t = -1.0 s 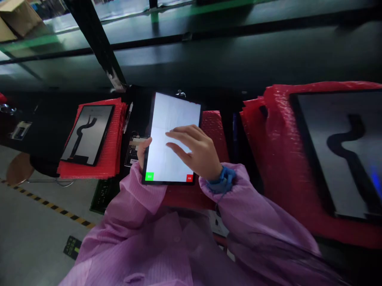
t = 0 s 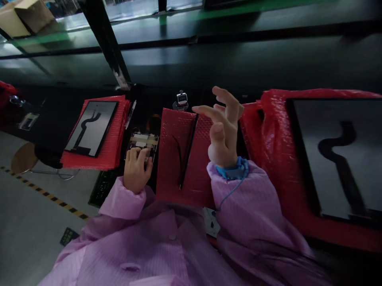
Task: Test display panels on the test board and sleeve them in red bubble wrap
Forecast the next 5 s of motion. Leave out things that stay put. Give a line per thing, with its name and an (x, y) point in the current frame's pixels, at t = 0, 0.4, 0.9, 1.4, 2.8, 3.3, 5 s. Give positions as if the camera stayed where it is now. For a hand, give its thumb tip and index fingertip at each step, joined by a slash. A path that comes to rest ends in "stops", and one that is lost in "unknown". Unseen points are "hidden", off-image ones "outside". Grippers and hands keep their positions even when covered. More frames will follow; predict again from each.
display panel with black flex cable: (189, 151) (189, 152) (195, 151) (223, 155) (188, 147) (188, 147) (194, 147)
red bubble wrap sleeve: (184, 157) (184, 157) (184, 157) (184, 157) (184, 157) (184, 157) (193, 159)
left hand: (151, 157)/(152, 151) (148, 164)/(153, 153) (149, 163)/(152, 152) (155, 172)/(162, 159) unknown
right hand: (217, 129)/(191, 111) (217, 129)/(192, 111) (218, 124)/(198, 114) (250, 150)/(265, 121) (160, 132)/(163, 134) (161, 131)/(163, 131) unknown

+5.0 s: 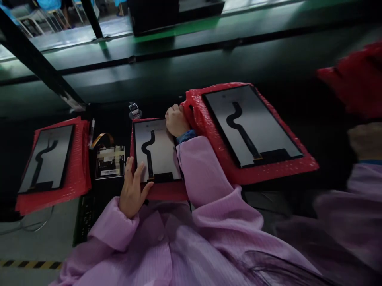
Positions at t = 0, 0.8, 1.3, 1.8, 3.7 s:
display panel with black flex cable: (156, 150) (159, 147) (166, 161) (67, 159) (45, 159)
red bubble wrap sleeve: (159, 160) (158, 158) (165, 173) (90, 168) (55, 169)
left hand: (151, 181)/(142, 162) (146, 178)/(122, 155) (146, 182)/(149, 173) (37, 178)/(47, 181) unknown

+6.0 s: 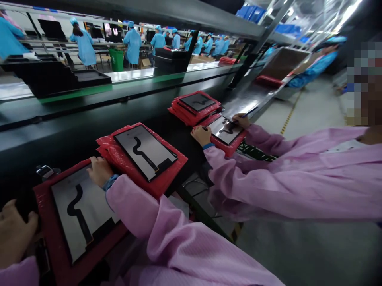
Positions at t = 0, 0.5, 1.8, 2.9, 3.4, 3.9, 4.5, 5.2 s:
display panel with black flex cable: (85, 210) (90, 211) (99, 209) stops
red bubble wrap sleeve: (82, 218) (87, 225) stops
right hand: (88, 169)/(91, 161) (75, 221)/(74, 187) unknown

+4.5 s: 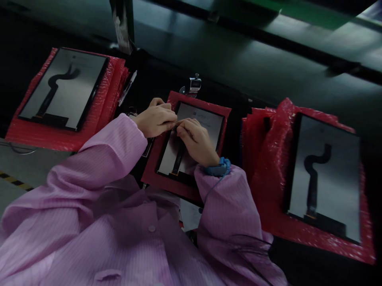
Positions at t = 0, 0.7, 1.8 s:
left hand: (173, 125)/(167, 130) (176, 126)/(169, 130) (145, 154)/(148, 142)
right hand: (176, 128)/(178, 136) (177, 128)/(178, 136) (192, 117)/(185, 124)

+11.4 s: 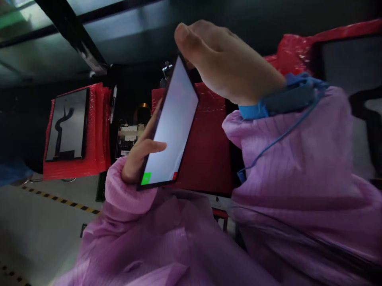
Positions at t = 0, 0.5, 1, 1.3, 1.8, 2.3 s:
display panel with black flex cable: (170, 127) (199, 140) (199, 139) (201, 137) (193, 136) (186, 136)
left hand: (166, 133)/(169, 104) (147, 154)/(149, 143) (141, 160)/(145, 146) (143, 158)/(146, 146) (159, 168)/(161, 151) (153, 169)/(157, 149)
right hand: (173, 36)/(173, 55) (201, 62)/(207, 77) (200, 62)/(208, 78) (199, 64)/(206, 71) unknown

